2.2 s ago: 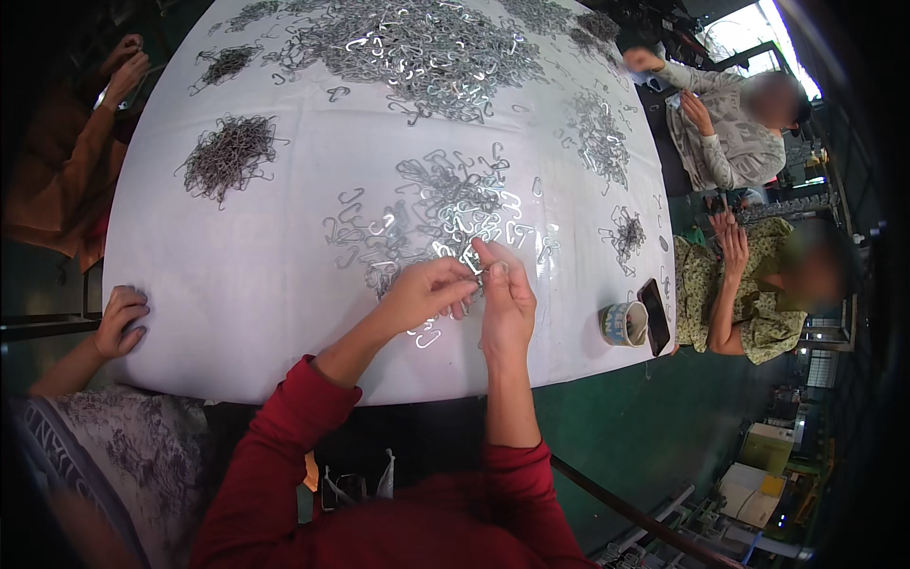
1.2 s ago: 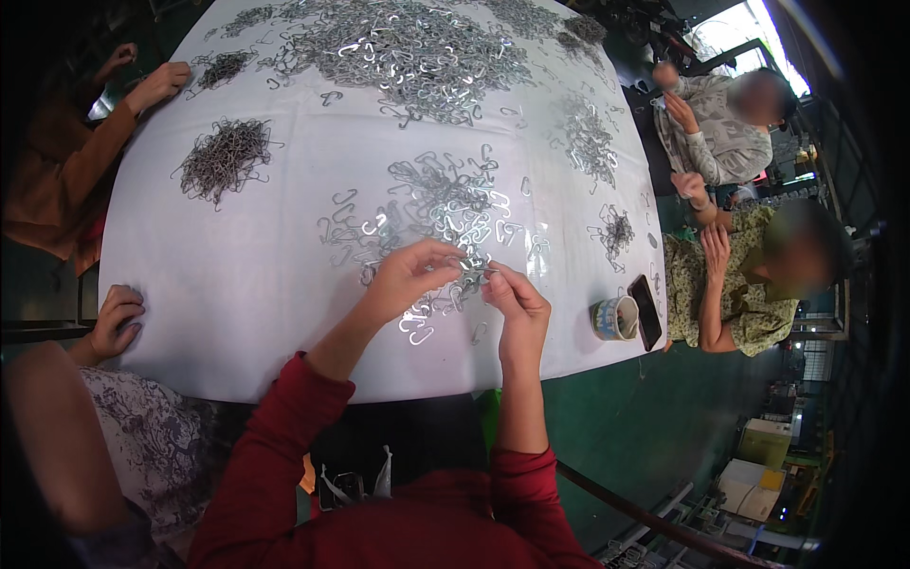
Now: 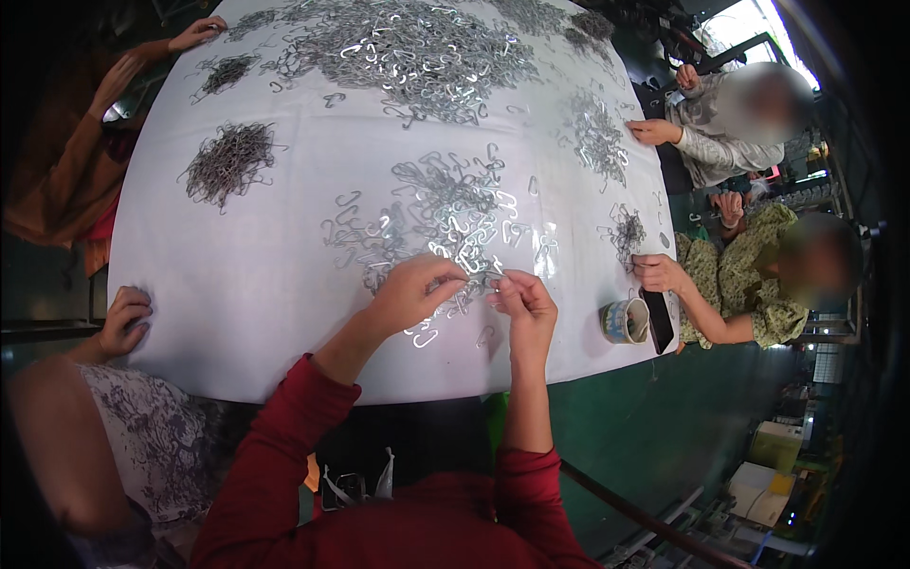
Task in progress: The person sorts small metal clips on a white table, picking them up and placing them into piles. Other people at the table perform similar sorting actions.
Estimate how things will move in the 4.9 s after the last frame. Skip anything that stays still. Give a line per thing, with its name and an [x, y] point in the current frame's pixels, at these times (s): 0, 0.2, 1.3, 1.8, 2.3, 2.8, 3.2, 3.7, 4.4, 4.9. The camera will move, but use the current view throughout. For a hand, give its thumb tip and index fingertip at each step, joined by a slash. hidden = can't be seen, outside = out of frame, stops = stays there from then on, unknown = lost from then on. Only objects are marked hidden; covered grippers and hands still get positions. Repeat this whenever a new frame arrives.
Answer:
small metal hook clip: [475, 279] [453, 257] hidden hidden hidden hidden hidden hidden hidden hidden
loose batch of silver hook clips: [441, 225] [441, 225] [440, 233] [426, 234] [421, 232] [416, 222] [416, 226] [437, 231] [431, 225] [427, 240]
left hand: [457, 288]/[462, 277] [441, 264]/[447, 251] [337, 202]/[337, 183] [389, 226]/[396, 204] [359, 205]/[365, 185] [417, 243]/[430, 225] [354, 206]/[361, 187] [400, 214]/[378, 177] [411, 248]/[398, 204] [390, 243]/[383, 201]
right hand: [502, 279]/[503, 274] [505, 270]/[516, 257] [377, 231]/[376, 206] [452, 247]/[462, 219] [432, 217]/[451, 191] [460, 219]/[467, 199] [464, 260]/[478, 231] [548, 273]/[552, 257] [533, 272]/[529, 266] [526, 278]/[525, 267]

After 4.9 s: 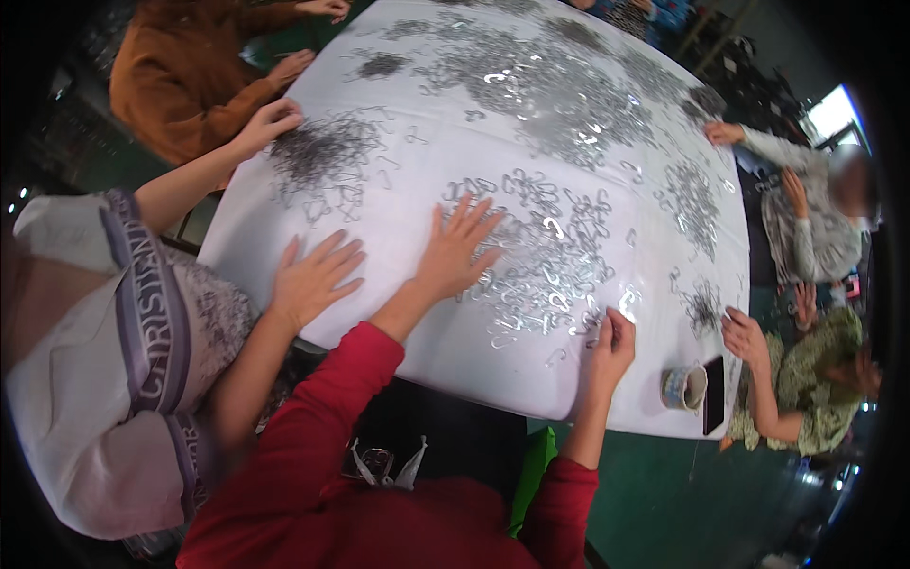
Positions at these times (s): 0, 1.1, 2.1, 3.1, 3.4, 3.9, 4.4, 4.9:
left hand: [496, 251]/[499, 213] [482, 256]/[497, 235] [453, 273]/[448, 236] [449, 275]/[451, 253] [448, 273]/[450, 254] [451, 266]/[447, 245] stops
right hand: [606, 319]/[607, 310] [567, 259]/[584, 241] [534, 288]/[545, 248] [538, 244]/[548, 209] [530, 246]/[533, 213] [532, 245]/[540, 208] unknown

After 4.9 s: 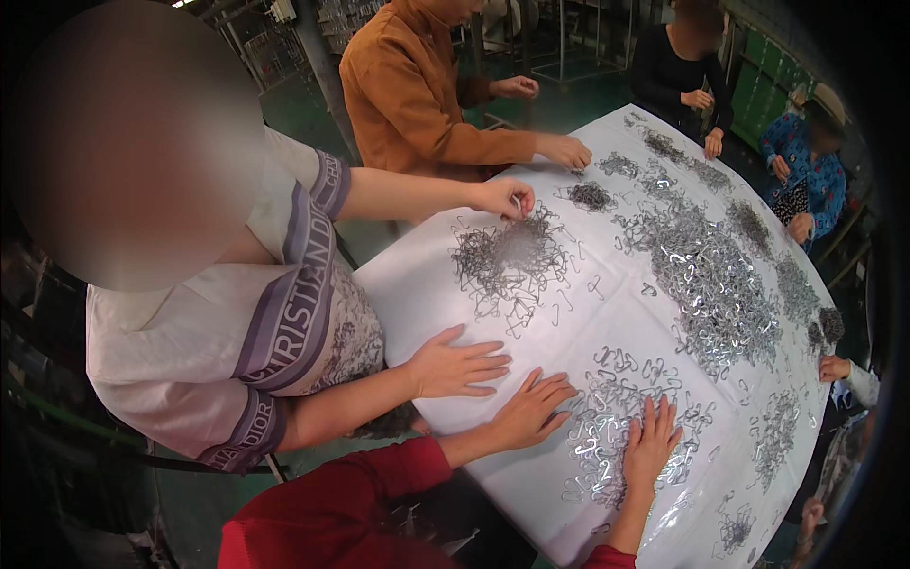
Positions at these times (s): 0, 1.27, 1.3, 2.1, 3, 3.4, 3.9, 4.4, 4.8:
left hand: [564, 416]/[576, 393] [582, 422]/[591, 393] [582, 422]/[592, 392] [579, 427]/[592, 393] [555, 416]/[572, 389] [550, 416]/[567, 390] [544, 419]/[563, 390] [546, 414]/[559, 389] [659, 329]/[659, 308]
right hand: [636, 424]/[651, 401] [666, 416]/[688, 401] [666, 416]/[687, 401] [664, 429]/[685, 414] [656, 489]/[684, 483] [680, 483]/[708, 475] [723, 410]/[748, 410] [713, 370]/[723, 368] [719, 370]/[727, 354]

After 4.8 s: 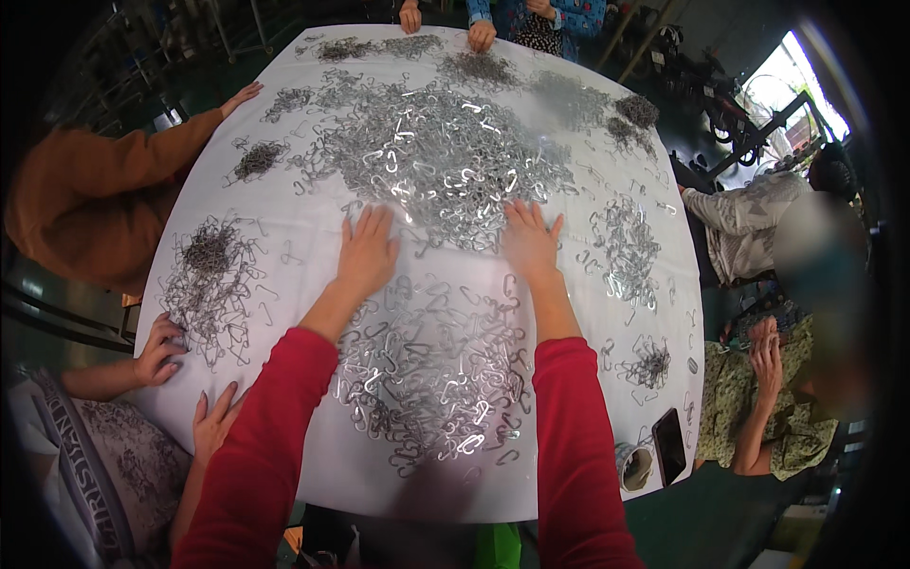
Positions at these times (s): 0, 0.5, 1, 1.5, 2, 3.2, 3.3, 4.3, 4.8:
loose batch of silver hook clips: [431, 367] [431, 367] [422, 377] [415, 388] stops
handful of silver hook clips: [449, 228] [440, 291] [397, 349] hidden hidden hidden hidden hidden hidden
small metal hook clip: hidden hidden hidden hidden hidden hidden [491, 356] [438, 391] [441, 412]
left hand: [398, 238]/[389, 215] [423, 298]/[435, 283] [347, 339]/[364, 334] [335, 347]/[350, 339] [338, 347]/[350, 341] [367, 393]/[375, 377] [345, 385]/[353, 371] [418, 406]/[430, 388] [430, 423]/[443, 402]
right hand: [508, 228]/[509, 207] [433, 304]/[431, 272] [445, 347]/[446, 329] [517, 318]/[524, 295] [496, 330]/[500, 313] [518, 391]/[520, 375] [494, 366]/[496, 349] [458, 393]/[447, 385] [475, 394]/[481, 377]

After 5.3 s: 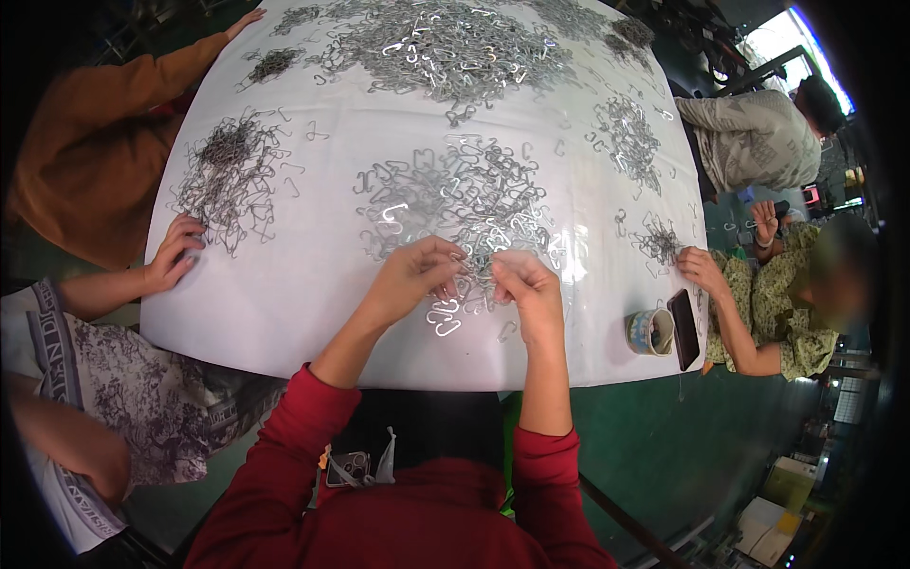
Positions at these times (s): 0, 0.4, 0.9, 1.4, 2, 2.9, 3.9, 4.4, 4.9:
small metal hook clip: [472, 262] [451, 237] hidden hidden hidden hidden hidden hidden hidden
small metal hook clip: hidden hidden [497, 184] [532, 222] [539, 239] [441, 141] [418, 170] hidden hidden
small metal hook clip: hidden hidden hidden hidden hidden hidden hidden [519, 196] [516, 219]
left hand: [457, 269]/[465, 259] [434, 247]/[444, 236] [387, 239]/[397, 227] [367, 380]/[603, 318] [471, 562]/[703, 440] [425, 158]/[435, 150] [412, 184]/[408, 169] [367, 208]/[374, 190] [438, 240]/[442, 209]
right hand: [492, 266]/[494, 256] [496, 262]/[501, 259] [497, 185]/[505, 184] [531, 229]/[534, 215] [540, 246]/[541, 233] [449, 164]/[464, 153] [530, 229]/[537, 211] [518, 197]/[525, 193] [525, 221]/[520, 212]

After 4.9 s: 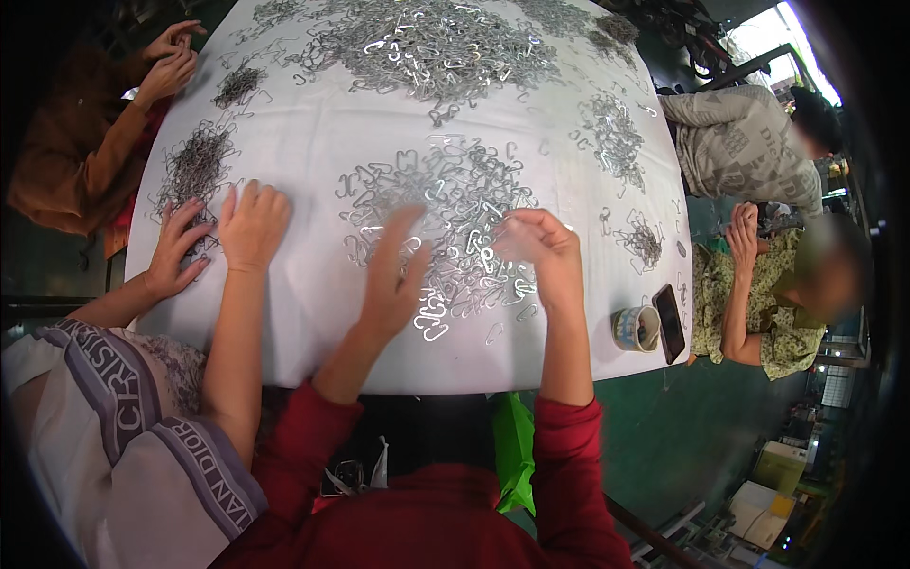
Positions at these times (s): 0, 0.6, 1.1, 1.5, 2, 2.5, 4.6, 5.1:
small metal hook clip: [500, 222] [492, 275] [490, 278] [494, 291] [499, 291] [495, 283] hidden hidden
left hand: [423, 245]/[426, 214] [469, 270]/[470, 269] [463, 259]/[466, 252] [478, 269]/[478, 260] [480, 270]/[484, 266] [478, 266]/[480, 260] [438, 215]/[443, 203] [188, 175]/[189, 173]
right hand: [510, 224]/[504, 215] [516, 284]/[512, 279] [508, 298]/[514, 291] [518, 300]/[520, 294] [524, 301]/[523, 295] [518, 301]/[518, 292] [517, 278]/[524, 271] [509, 231]/[512, 216]

